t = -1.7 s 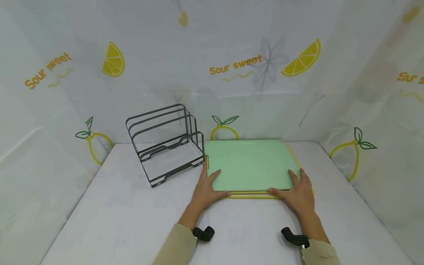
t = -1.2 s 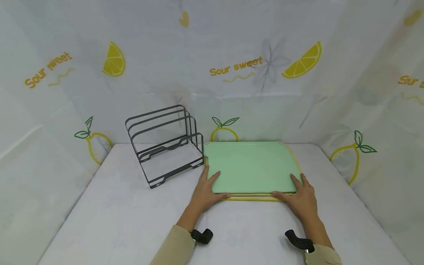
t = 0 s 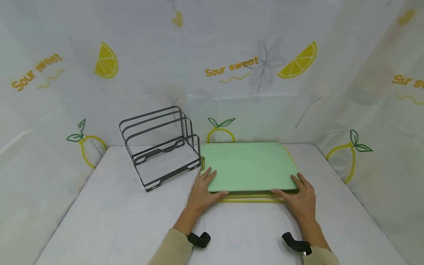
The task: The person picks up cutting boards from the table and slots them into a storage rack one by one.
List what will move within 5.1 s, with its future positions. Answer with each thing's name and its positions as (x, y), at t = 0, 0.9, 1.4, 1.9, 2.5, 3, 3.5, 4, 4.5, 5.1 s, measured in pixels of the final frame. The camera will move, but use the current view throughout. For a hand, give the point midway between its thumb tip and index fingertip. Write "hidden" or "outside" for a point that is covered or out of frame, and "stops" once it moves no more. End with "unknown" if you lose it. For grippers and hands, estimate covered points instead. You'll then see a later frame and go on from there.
light green cutting board: (246, 166) (248, 165) (248, 165) (250, 165) (253, 164) (252, 164) (254, 163) stops
left hand: (226, 183) (227, 183) (226, 183) (225, 181) (225, 181) (225, 179) (224, 177) (219, 171) (216, 168) (216, 167)
right hand: (289, 185) (292, 184) (296, 184) (301, 181) (314, 173) (320, 172) (325, 171) (327, 168) (329, 167) (329, 161)

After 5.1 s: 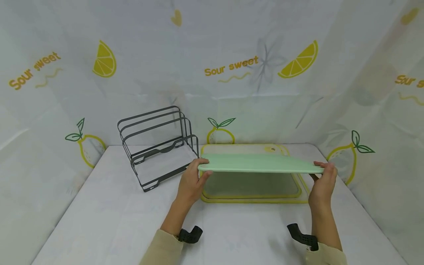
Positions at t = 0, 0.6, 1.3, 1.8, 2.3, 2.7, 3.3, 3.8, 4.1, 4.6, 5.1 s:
left hand: (215, 167) (215, 166) (210, 165) (207, 162) (204, 160) (199, 159) (198, 162) (199, 158) stops
right hand: (330, 162) (322, 165) (318, 163) (316, 161) (314, 159) (313, 159) (315, 157) (308, 160) (309, 159) stops

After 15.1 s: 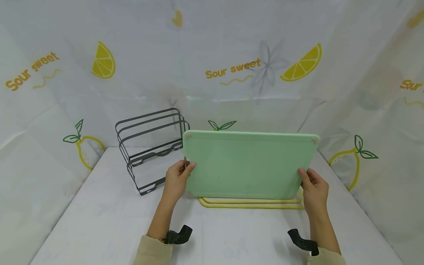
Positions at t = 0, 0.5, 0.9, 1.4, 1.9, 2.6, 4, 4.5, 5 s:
light green cutting board: (246, 166) (246, 166) (247, 166) (244, 167) (240, 168) (234, 168) (223, 172) (214, 164) (197, 152)
left hand: (198, 166) (199, 166) (198, 166) (196, 166) (192, 166) (184, 166) (170, 175) (160, 170) (139, 159)
right hand: (305, 167) (305, 168) (306, 167) (303, 166) (298, 166) (292, 165) (285, 166) (278, 155) (265, 144)

